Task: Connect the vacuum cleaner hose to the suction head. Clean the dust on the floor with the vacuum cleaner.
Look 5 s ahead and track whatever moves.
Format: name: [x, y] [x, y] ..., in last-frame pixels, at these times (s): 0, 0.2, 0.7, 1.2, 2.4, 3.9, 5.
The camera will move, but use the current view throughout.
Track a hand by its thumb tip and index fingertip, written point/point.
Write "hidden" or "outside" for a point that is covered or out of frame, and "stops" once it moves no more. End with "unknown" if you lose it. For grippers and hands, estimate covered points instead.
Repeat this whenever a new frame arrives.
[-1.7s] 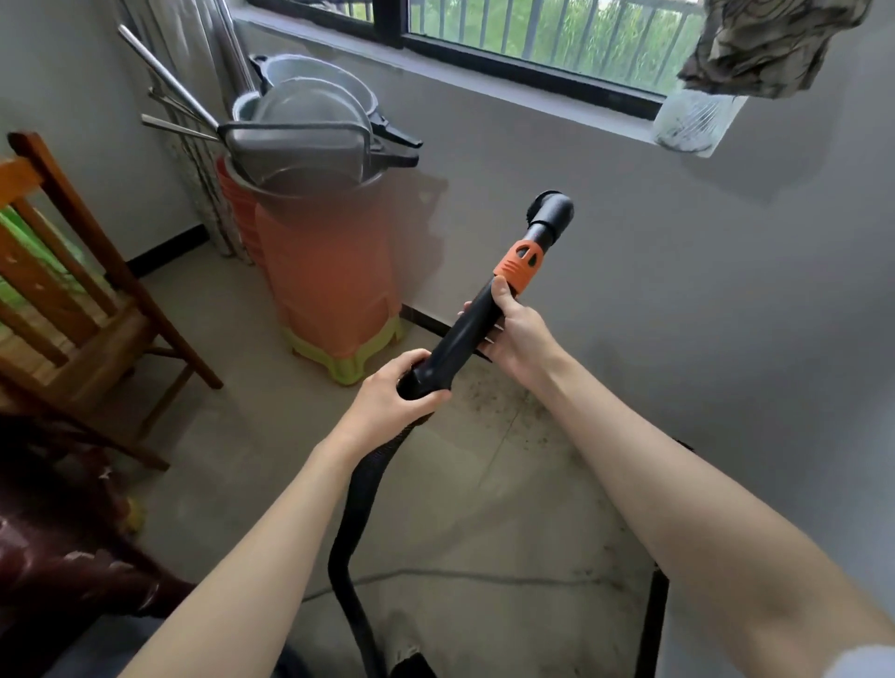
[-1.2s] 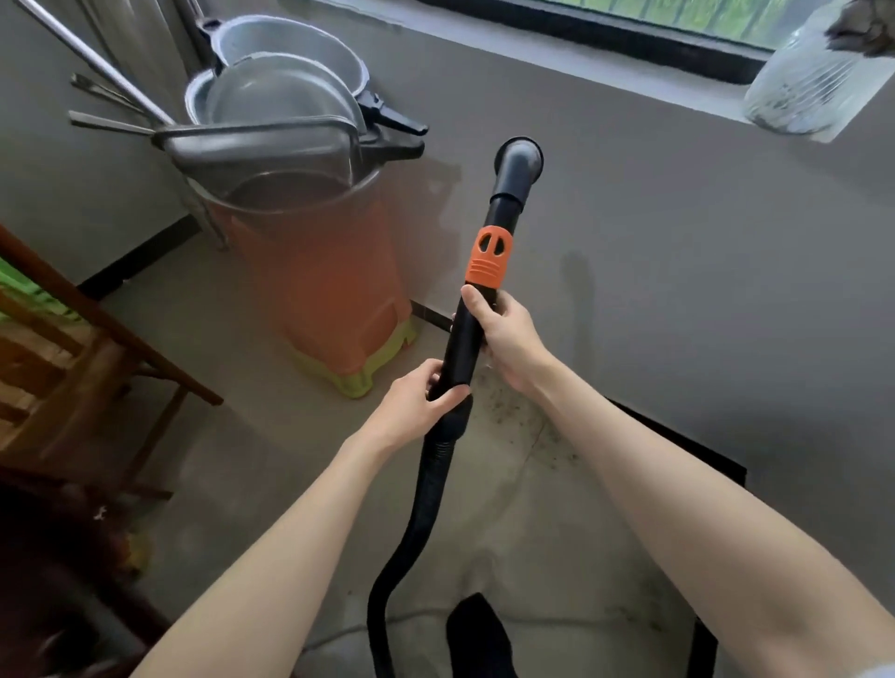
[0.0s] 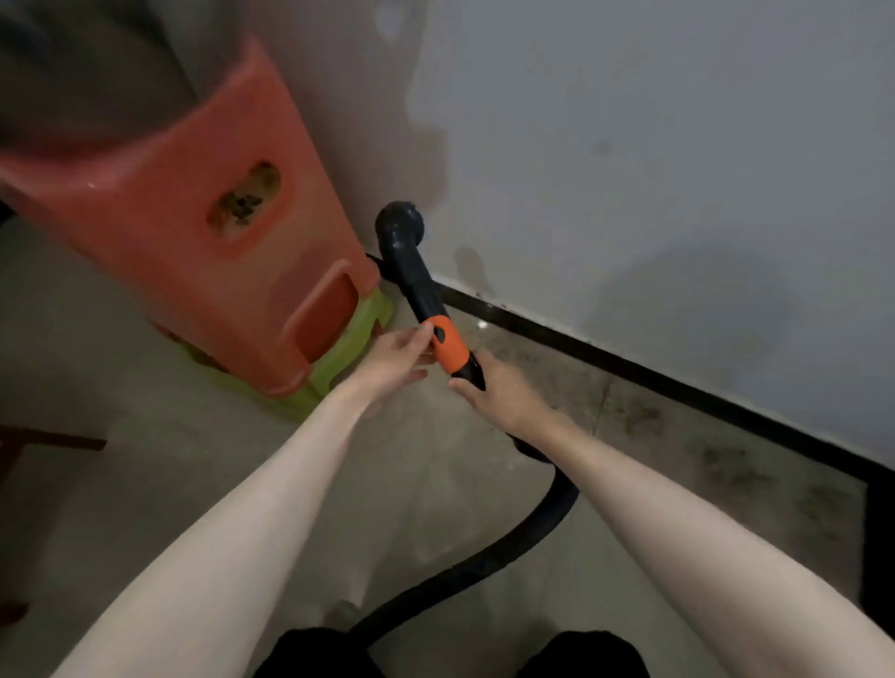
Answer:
black vacuum hose with orange-collared handle and round nozzle: [467, 369] [463, 401] [452, 443] [462, 445] [468, 382] [447, 388] [490, 414]
left hand: [429, 325]/[441, 338] [438, 357]/[445, 364] [417, 409]/[419, 414] [429, 411]/[431, 416] [456, 352]/[456, 359] [435, 355]/[431, 360] [489, 383]/[485, 389]
right hand: [450, 378]/[464, 370] [445, 406]/[456, 398] [451, 460]/[467, 455] [469, 462]/[483, 460] [467, 394]/[480, 403] [447, 400]/[461, 412] [486, 428]/[494, 444]

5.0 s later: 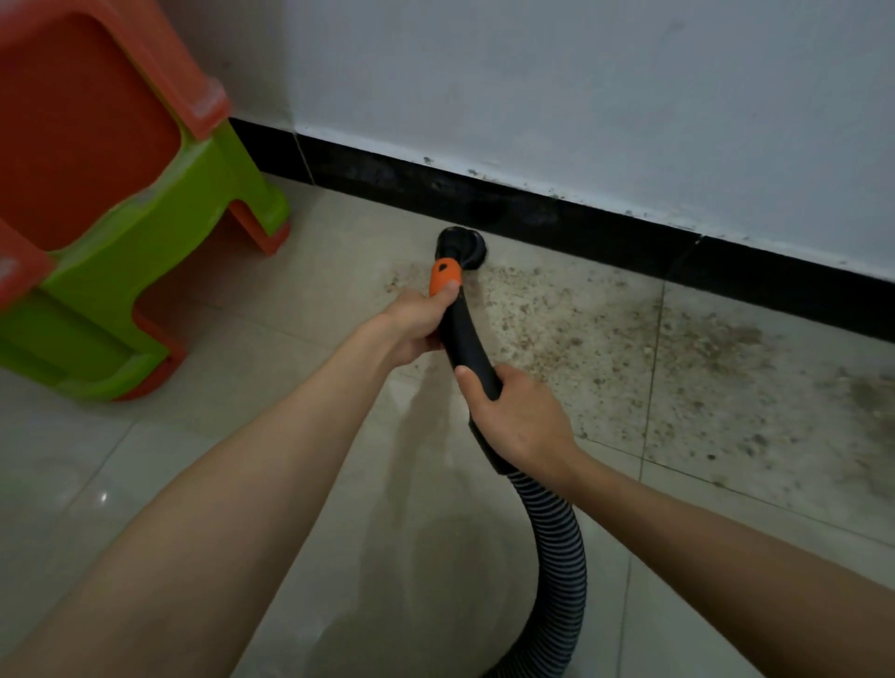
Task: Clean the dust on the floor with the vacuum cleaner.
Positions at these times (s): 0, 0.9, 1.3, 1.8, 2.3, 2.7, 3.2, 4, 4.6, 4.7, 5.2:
black vacuum hose with orange-collared handle and round nozzle: [464, 343] [436, 314] [367, 348] [436, 361] [523, 385] [483, 362] [363, 370] [461, 407] [537, 429] [531, 425] [399, 407]
left hand: [458, 283]/[453, 306] [421, 250]/[411, 277] [342, 293]/[342, 316] [419, 296]/[416, 321] [516, 318]/[509, 344] [474, 297]/[469, 321] [341, 309]/[348, 332] [448, 337]/[450, 364] [534, 362]/[530, 392] [528, 357]/[526, 388] [368, 326]/[381, 350]
right hand: [457, 363]/[477, 397] [427, 326]/[451, 355] [361, 369]/[396, 386] [426, 378]/[456, 410] [511, 406]/[532, 437] [470, 378]/[491, 412] [355, 389]/[390, 403] [456, 431]/[480, 468] [530, 449]/[538, 481] [523, 443]/[532, 476] [390, 429]/[419, 465]

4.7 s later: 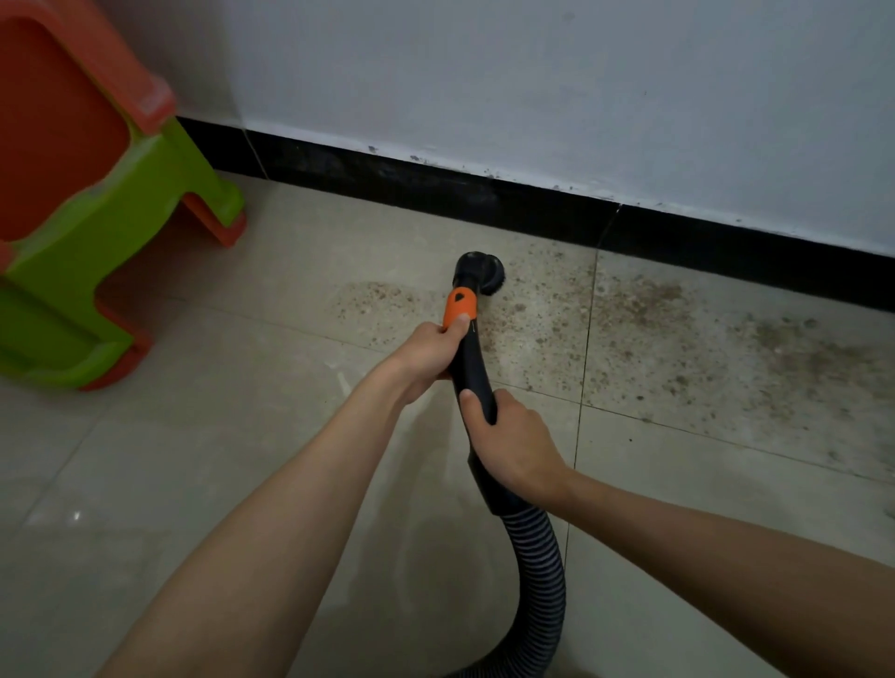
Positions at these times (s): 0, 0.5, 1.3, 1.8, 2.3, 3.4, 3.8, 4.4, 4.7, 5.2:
black vacuum hose with orange-collared handle and round nozzle: [471, 373] [351, 365] [400, 373] [478, 400] [424, 364] [470, 417] [482, 421] [383, 435] [393, 442] [453, 453]
left hand: [465, 315]/[469, 345] [318, 296]/[335, 321] [379, 311]/[393, 343] [468, 334]/[477, 370] [409, 310]/[413, 342] [458, 359]/[472, 394] [472, 363]/[485, 397] [354, 374]/[363, 400] [368, 381]/[378, 407] [443, 394]/[454, 423]
right hand: [462, 386]/[473, 416] [341, 379]/[370, 410] [394, 388]/[415, 432] [472, 420]/[481, 443] [417, 377]/[433, 412] [460, 439]/[481, 463] [471, 443]/[489, 467] [379, 454]/[405, 483] [395, 461]/[415, 497] [444, 462]/[455, 507]

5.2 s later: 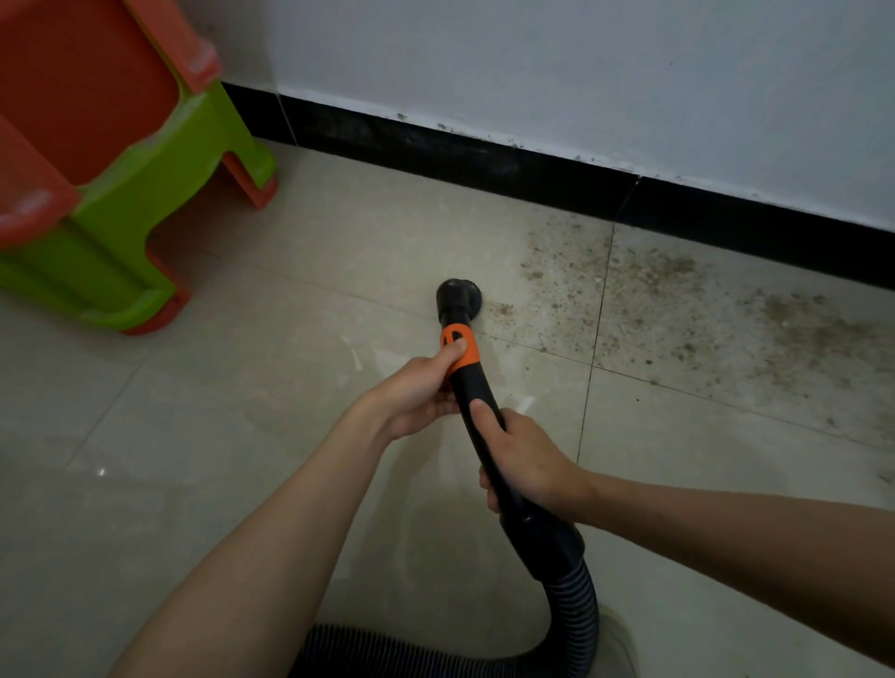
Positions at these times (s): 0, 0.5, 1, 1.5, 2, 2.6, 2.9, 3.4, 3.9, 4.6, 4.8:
black vacuum hose with orange-collared handle and round nozzle: [475, 394] [422, 414] [468, 397] [508, 397] [526, 427] [536, 471] [540, 514] [570, 496] [553, 397] [529, 303] [545, 297]
left hand: [467, 342]/[476, 370] [380, 362]/[401, 385] [454, 339]/[464, 373] [501, 339]/[502, 369] [520, 366]/[525, 399] [535, 402]/[535, 437] [537, 442]/[535, 476] [574, 425]/[575, 462] [549, 338]/[551, 371] [508, 233]/[507, 265] [527, 234]/[522, 266]
right hand: [468, 398]/[476, 440] [421, 406]/[435, 452] [463, 397]/[473, 445] [502, 396]/[504, 446] [521, 426]/[523, 480] [532, 471]/[530, 525] [533, 513]/[528, 567] [563, 494]/[554, 543] [551, 386]/[546, 434] [531, 334]/[543, 349] [551, 326]/[563, 334]

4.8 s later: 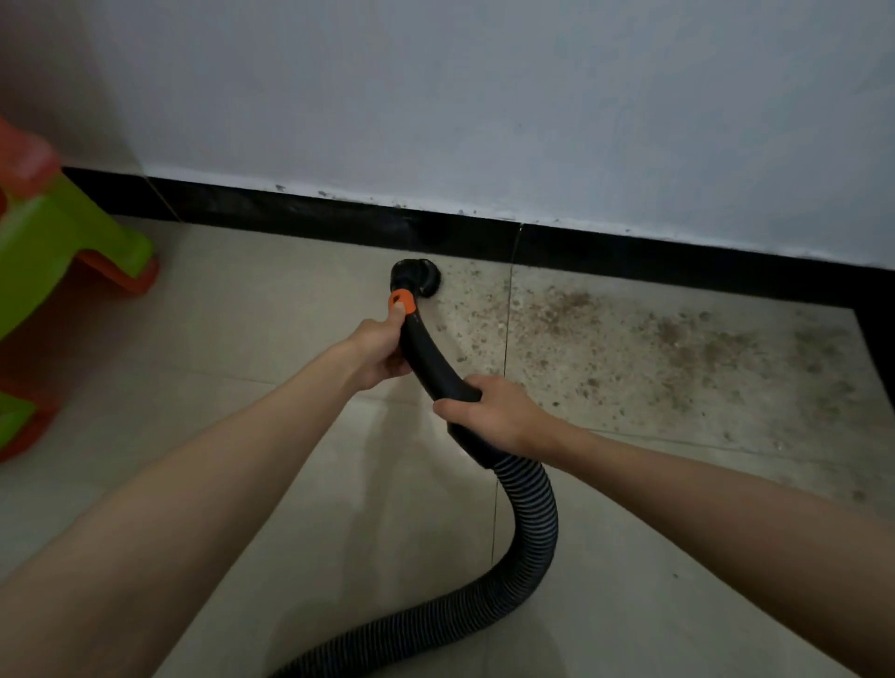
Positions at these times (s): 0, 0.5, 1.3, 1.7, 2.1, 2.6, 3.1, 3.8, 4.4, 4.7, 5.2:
black vacuum hose with orange-collared handle and round nozzle: [431, 366] [449, 351] [539, 359] [500, 355] [430, 360] [490, 380] [484, 371] [431, 393] [499, 399] [459, 388] [446, 432]
left hand: [407, 302]/[413, 330] [426, 290]/[425, 306] [527, 296]/[528, 323] [486, 292]/[481, 313] [418, 308]/[420, 327] [483, 318]/[485, 348] [478, 314]/[487, 346] [414, 330]/[426, 361] [495, 333]/[504, 374] [455, 328]/[459, 355] [432, 364]/[448, 394]
right hand: [432, 402]/[447, 406] [443, 373]/[465, 375] [541, 383]/[551, 405] [499, 376]/[507, 396] [422, 369]/[442, 404] [477, 387]/[489, 423] [477, 376]/[484, 414] [424, 406]/[445, 443] [485, 410]/[496, 450] [451, 400]/[467, 441] [445, 454]/[463, 493]

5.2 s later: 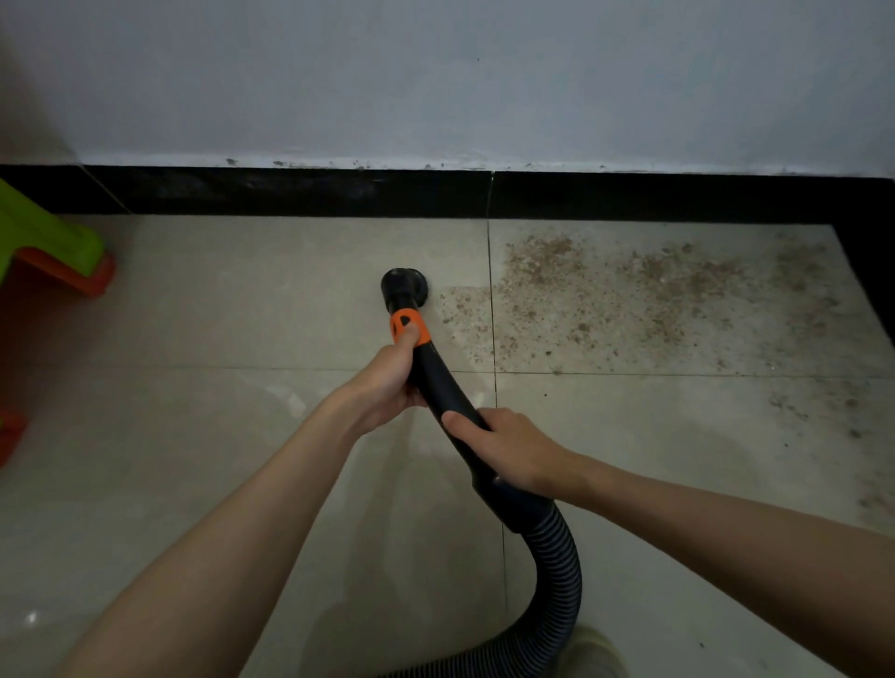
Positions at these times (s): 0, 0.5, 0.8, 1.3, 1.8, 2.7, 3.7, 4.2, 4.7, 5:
black vacuum hose with orange-collared handle and round nozzle: [439, 390] [507, 384] [477, 381] [461, 426] [495, 416] [488, 467] [520, 405] [511, 313] [533, 288] [528, 290]
left hand: [416, 324]/[436, 353] [493, 314]/[508, 348] [459, 317]/[472, 345] [436, 352]/[459, 385] [476, 344]/[496, 380] [471, 387]/[480, 422] [511, 332]/[521, 373] [501, 250]/[510, 290] [515, 231]/[526, 265] [516, 232]/[518, 266]
right hand: [440, 411]/[464, 448] [500, 398]/[509, 437] [473, 399]/[490, 439] [460, 450]/[474, 479] [489, 432]/[501, 464] [486, 487]/[501, 533] [512, 417]/[520, 454] [503, 318]/[513, 352] [530, 292]/[542, 322] [521, 291]/[536, 323]

